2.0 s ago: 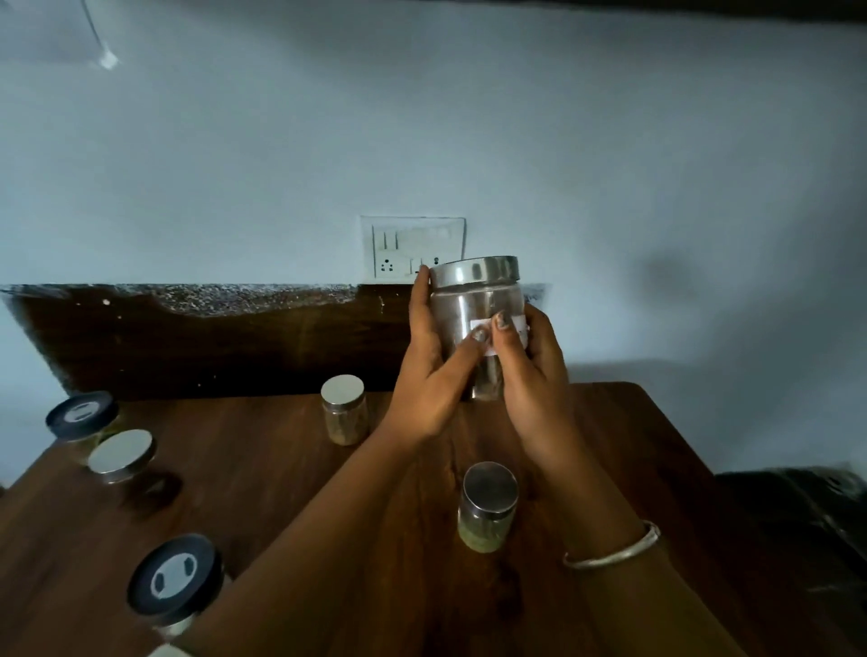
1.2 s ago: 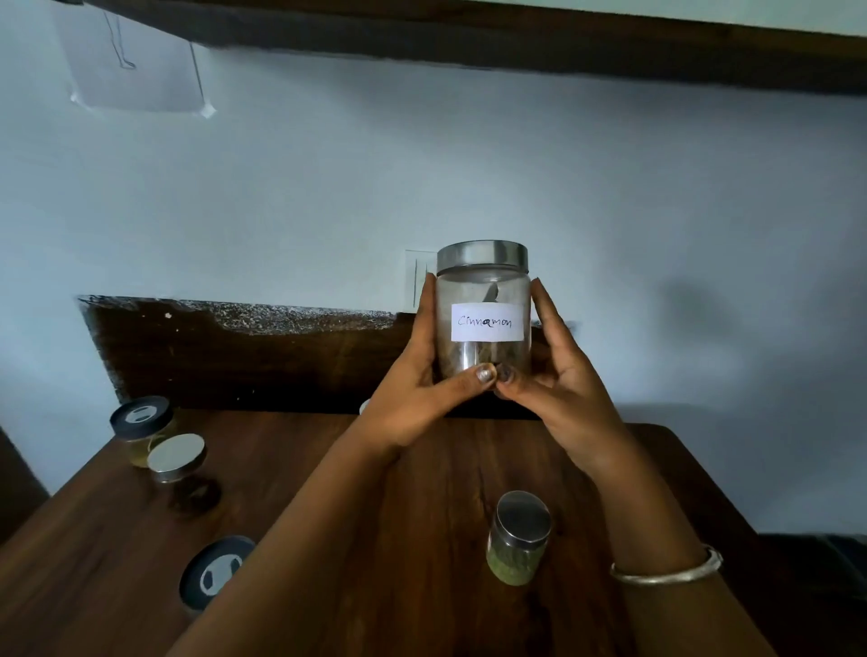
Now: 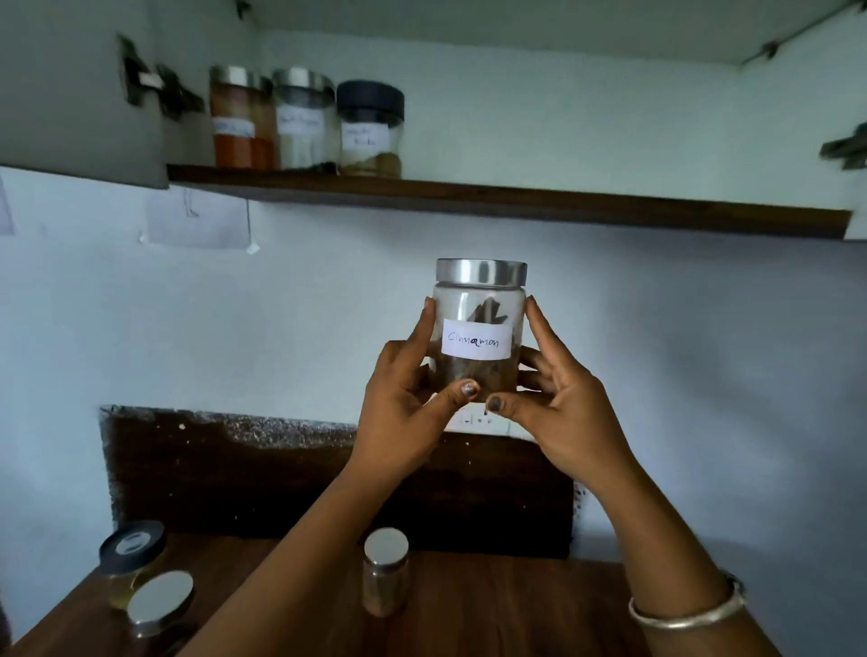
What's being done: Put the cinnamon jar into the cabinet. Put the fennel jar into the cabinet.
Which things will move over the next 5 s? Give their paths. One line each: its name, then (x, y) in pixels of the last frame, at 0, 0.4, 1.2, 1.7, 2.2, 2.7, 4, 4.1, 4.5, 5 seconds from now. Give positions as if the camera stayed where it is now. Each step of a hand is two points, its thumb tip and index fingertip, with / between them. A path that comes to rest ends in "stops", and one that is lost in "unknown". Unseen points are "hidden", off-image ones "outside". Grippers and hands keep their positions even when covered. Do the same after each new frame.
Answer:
cinnamon jar with steel lid: (478, 329) (446, 167) (436, 140) (434, 142) (436, 144) (436, 144) hidden hidden hidden hidden
fennel jar with steel lid: hidden hidden hidden hidden hidden hidden outside outside outside (546, 645)
left hand: (477, 379)/(435, 294) (436, 213)/(407, 168) (429, 180)/(415, 154) (420, 173)/(423, 174) (431, 216)/(421, 164) (469, 389)/(472, 333) outside/(539, 653) outside/(532, 648) outside/(503, 569) (533, 645)/(490, 570)
right hand: (480, 395)/(533, 296) (444, 228)/(494, 131) (436, 181)/(462, 158) (441, 188)/(456, 191) (426, 226)/(465, 166) (468, 398)/(481, 335) outside outside (537, 648)/(566, 586) (530, 591)/(528, 569)

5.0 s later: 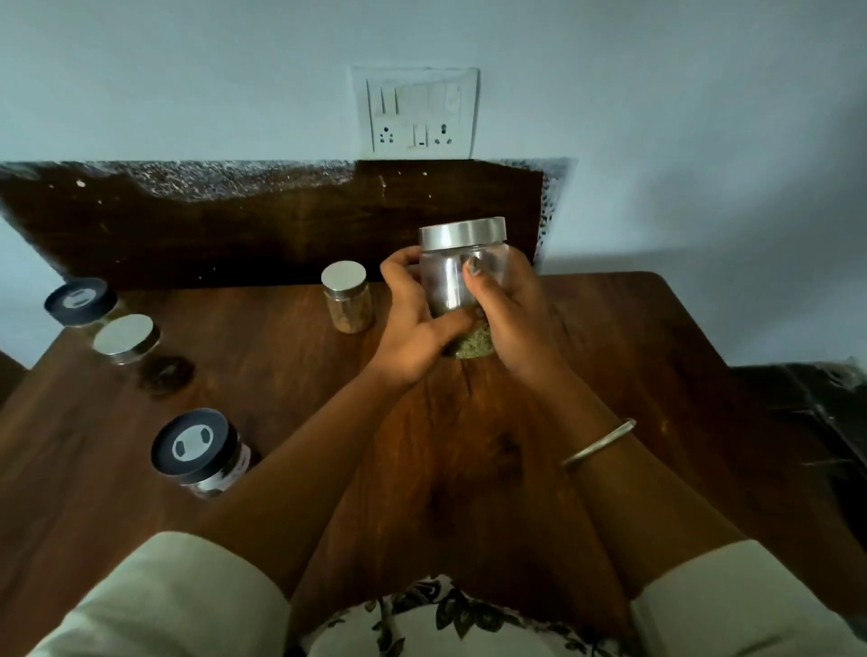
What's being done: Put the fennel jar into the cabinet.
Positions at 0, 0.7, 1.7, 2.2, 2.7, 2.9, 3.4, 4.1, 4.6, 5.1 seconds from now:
fennel jar with steel lid: (467, 287) (457, 255) (451, 235) (452, 229) (435, 217) (416, 220) (350, 215) outside outside outside
left hand: (469, 312)/(429, 256) (475, 276)/(440, 219) (436, 261)/(391, 182) (443, 310)/(391, 183) (419, 302)/(374, 185) (400, 307)/(358, 187) (321, 310)/(278, 170) outside outside outside
right hand: (468, 266)/(470, 253) (482, 225)/(465, 215) (448, 274)/(493, 180) (460, 314)/(492, 190) (439, 301)/(477, 178) (417, 301)/(466, 166) (322, 309)/(391, 152) (355, 8)/outside outside outside

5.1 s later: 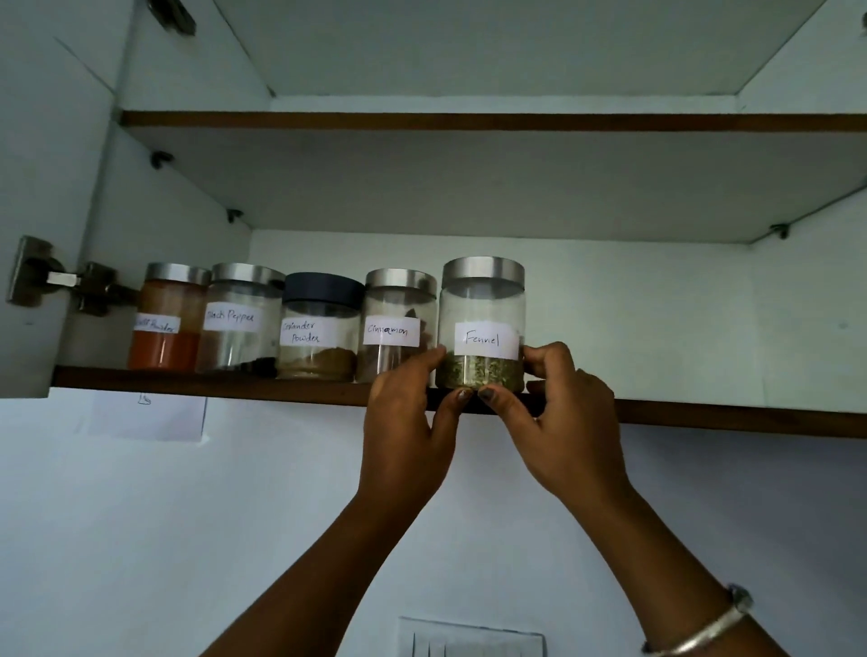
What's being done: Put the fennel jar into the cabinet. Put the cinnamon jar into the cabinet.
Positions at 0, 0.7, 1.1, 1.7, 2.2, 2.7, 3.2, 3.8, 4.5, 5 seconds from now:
left hand: (460, 391)/(442, 345) (473, 398)/(433, 351) (463, 442)/(436, 349) outside outside outside outside outside outside unknown
right hand: (480, 386)/(515, 359) (484, 392)/(515, 378) (457, 433)/(512, 360) outside outside outside outside outside outside outside

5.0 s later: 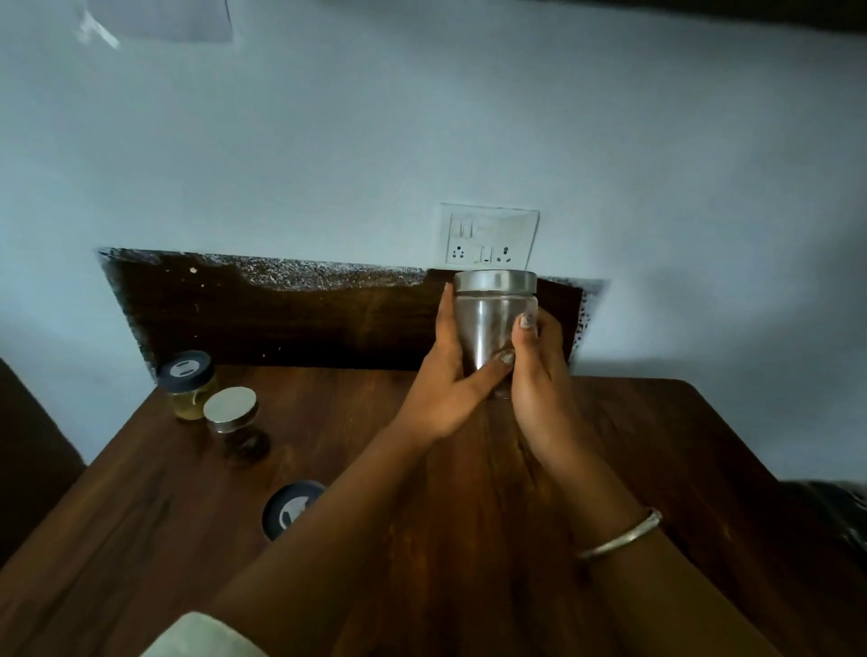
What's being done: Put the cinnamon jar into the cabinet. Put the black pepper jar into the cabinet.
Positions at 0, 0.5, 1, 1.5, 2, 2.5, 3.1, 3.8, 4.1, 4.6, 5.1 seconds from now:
cinnamon jar with steel lid: (493, 333) (596, 314) (589, 298) (565, 292) (587, 262) (671, 43) outside outside outside stops
left hand: (510, 353)/(449, 279) (597, 334)/(549, 277) (586, 322)/(549, 272) (537, 327)/(501, 263) (578, 322)/(524, 219) (642, 127)/(592, 10) outside outside outside outside (515, 183)/(513, 108)
right hand: (520, 314)/(513, 303) (610, 311)/(606, 285) (587, 327)/(593, 269) (576, 356)/(599, 259) (592, 327)/(625, 223) (627, 133)/(744, 7) outside outside outside (612, 0)/outside (502, 195)/(528, 102)

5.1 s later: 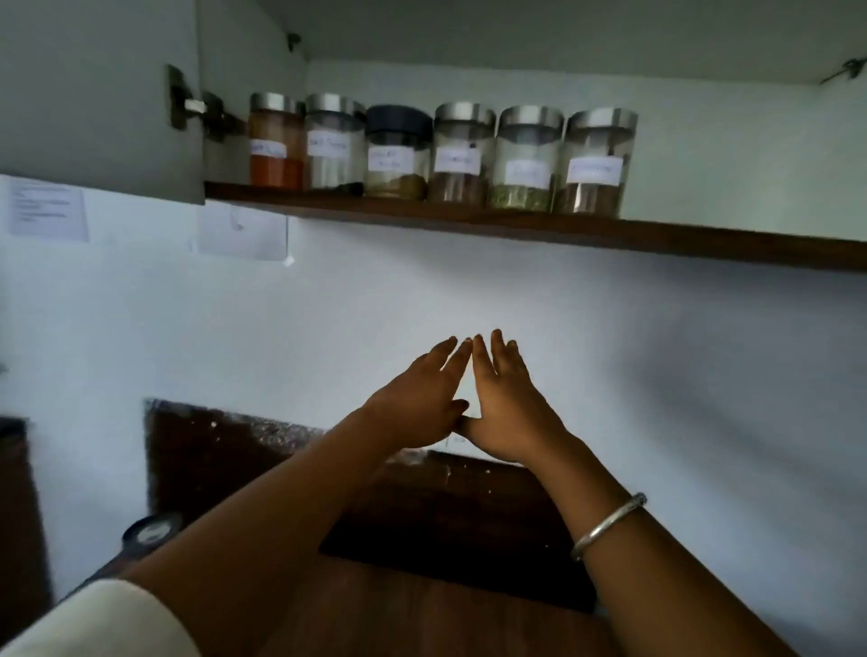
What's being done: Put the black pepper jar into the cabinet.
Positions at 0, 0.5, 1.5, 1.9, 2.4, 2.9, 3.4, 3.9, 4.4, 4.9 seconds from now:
black pepper jar with dark lid: outside outside outside outside outside outside outside outside (386, 636) (549, 520)
left hand: (463, 401)/(464, 335) outside/(199, 644) outside outside outside/(256, 574) outside/(334, 566) outside/(364, 552) outside/(365, 541) outside/(384, 522) (536, 572)/(500, 442)
right hand: (447, 413)/(477, 331) outside/(215, 634) outside outside/(251, 652) (318, 641)/(357, 588) (424, 603)/(413, 580) outside/(450, 550) outside/(474, 538) outside/(504, 539) (565, 570)/(645, 481)

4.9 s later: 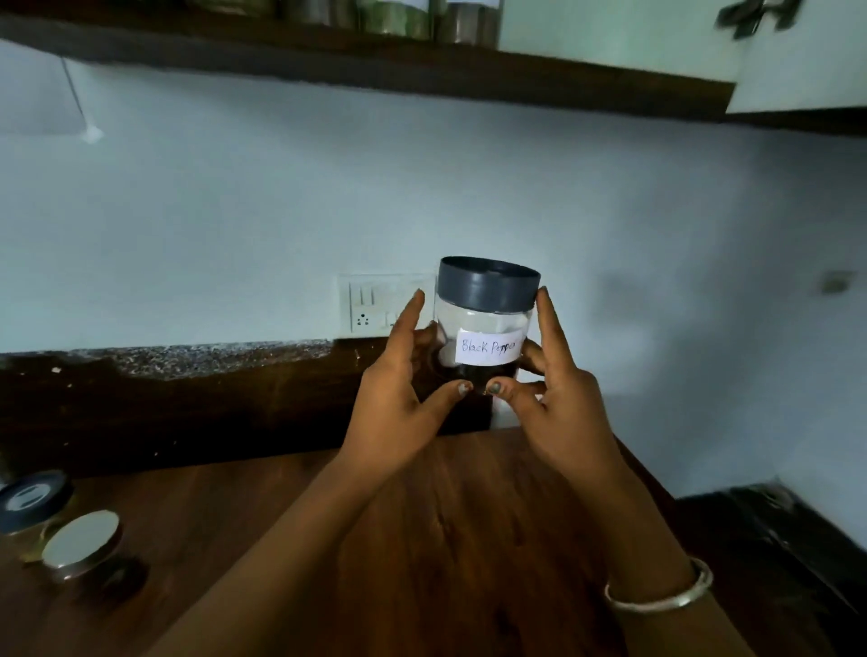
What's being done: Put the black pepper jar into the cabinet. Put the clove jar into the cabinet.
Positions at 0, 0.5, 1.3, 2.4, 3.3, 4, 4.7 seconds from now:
black pepper jar with dark lid: (484, 322) (600, 107) (578, 9) (548, 13) hidden hidden hidden
clove jar with steel lid: (95, 558) (95, 558) (95, 558) (95, 558) (95, 558) (111, 559) (153, 515)
left hand: (465, 386)/(420, 290) (575, 166)/(557, 103) (567, 92)/(551, 10) (551, 133)/(549, 56) (258, 435)/(238, 374) (86, 590)/(60, 533) (157, 538)/(65, 487)
right hand: (486, 379)/(543, 289) (592, 163)/(679, 60) (570, 54)/(593, 35) (533, 102)/(563, 34) (250, 426)/(231, 362) (86, 585)/(90, 516) (108, 523)/(160, 461)

